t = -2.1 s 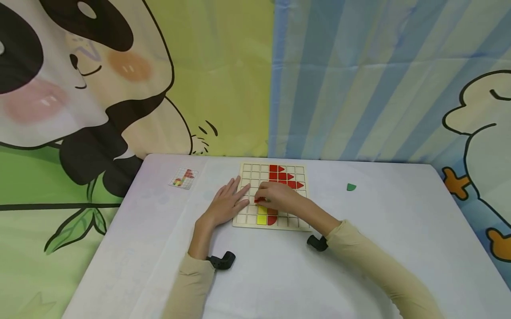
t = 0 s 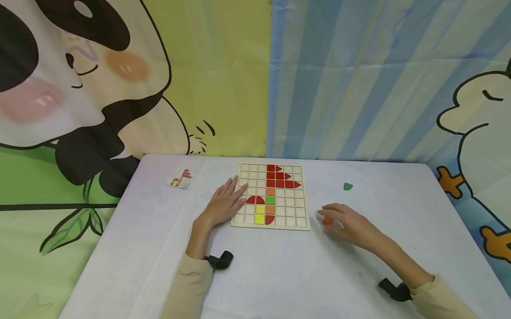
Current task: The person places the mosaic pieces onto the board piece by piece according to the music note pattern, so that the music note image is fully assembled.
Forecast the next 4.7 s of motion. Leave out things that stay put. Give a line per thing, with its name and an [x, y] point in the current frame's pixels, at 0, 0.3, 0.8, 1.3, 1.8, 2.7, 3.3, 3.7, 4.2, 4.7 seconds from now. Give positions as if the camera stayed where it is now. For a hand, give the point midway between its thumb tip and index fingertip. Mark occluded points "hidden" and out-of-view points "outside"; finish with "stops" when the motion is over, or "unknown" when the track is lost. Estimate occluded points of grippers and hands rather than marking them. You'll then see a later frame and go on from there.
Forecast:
orange square mosaic piece: [328, 221] [327, 220] [325, 220] [298, 216] [256, 213] [250, 209] stops
green quarter-circle mosaic piece: [347, 186] [347, 186] [347, 186] [347, 186] [347, 186] [347, 186] [347, 186] [347, 186] [344, 185] [297, 195]
right hand: [320, 223] [328, 230] [327, 230] [296, 222] [252, 216] [249, 217] [310, 205] [344, 190] [338, 189] [294, 200]

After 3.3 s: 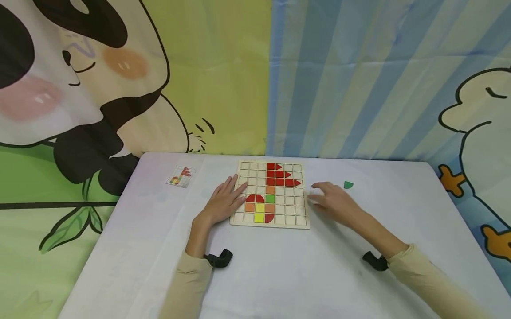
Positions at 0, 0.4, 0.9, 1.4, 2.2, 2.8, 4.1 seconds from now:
green quarter-circle mosaic piece: [348, 184] [347, 185] [344, 184] [296, 194] hidden hidden [249, 217]
right hand: [310, 204] [344, 189] [338, 188] [293, 199] [242, 222] [247, 222] [257, 220]

